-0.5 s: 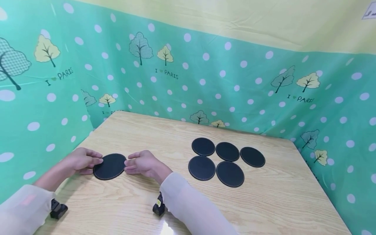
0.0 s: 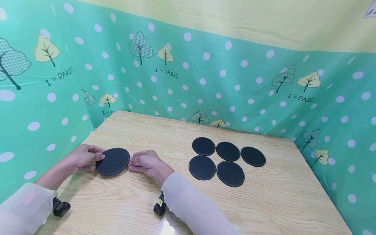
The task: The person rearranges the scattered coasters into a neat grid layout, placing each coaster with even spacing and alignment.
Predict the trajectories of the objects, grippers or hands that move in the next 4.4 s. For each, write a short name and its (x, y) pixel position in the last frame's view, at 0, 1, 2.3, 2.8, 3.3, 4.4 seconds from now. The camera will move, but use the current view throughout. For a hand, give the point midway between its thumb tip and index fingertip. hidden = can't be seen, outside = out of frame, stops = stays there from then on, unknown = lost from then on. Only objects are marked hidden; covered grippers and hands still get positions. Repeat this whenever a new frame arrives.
round black coaster: (113, 161) (137, 153) (168, 149) (179, 149) (192, 151) (222, 155)
left hand: (100, 155) (123, 148) (154, 144) (164, 145) (178, 146) (210, 150)
right hand: (126, 160) (147, 150) (178, 145) (189, 146) (202, 147) (233, 151)

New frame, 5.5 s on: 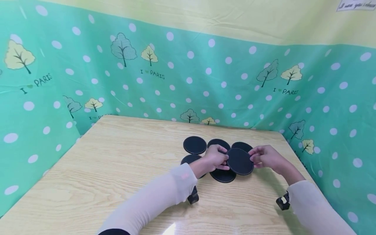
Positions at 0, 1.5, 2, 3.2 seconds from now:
round black coaster: (240, 161) (253, 174) stops
left hand: (227, 156) (240, 172) stops
right hand: (250, 158) (263, 172) stops

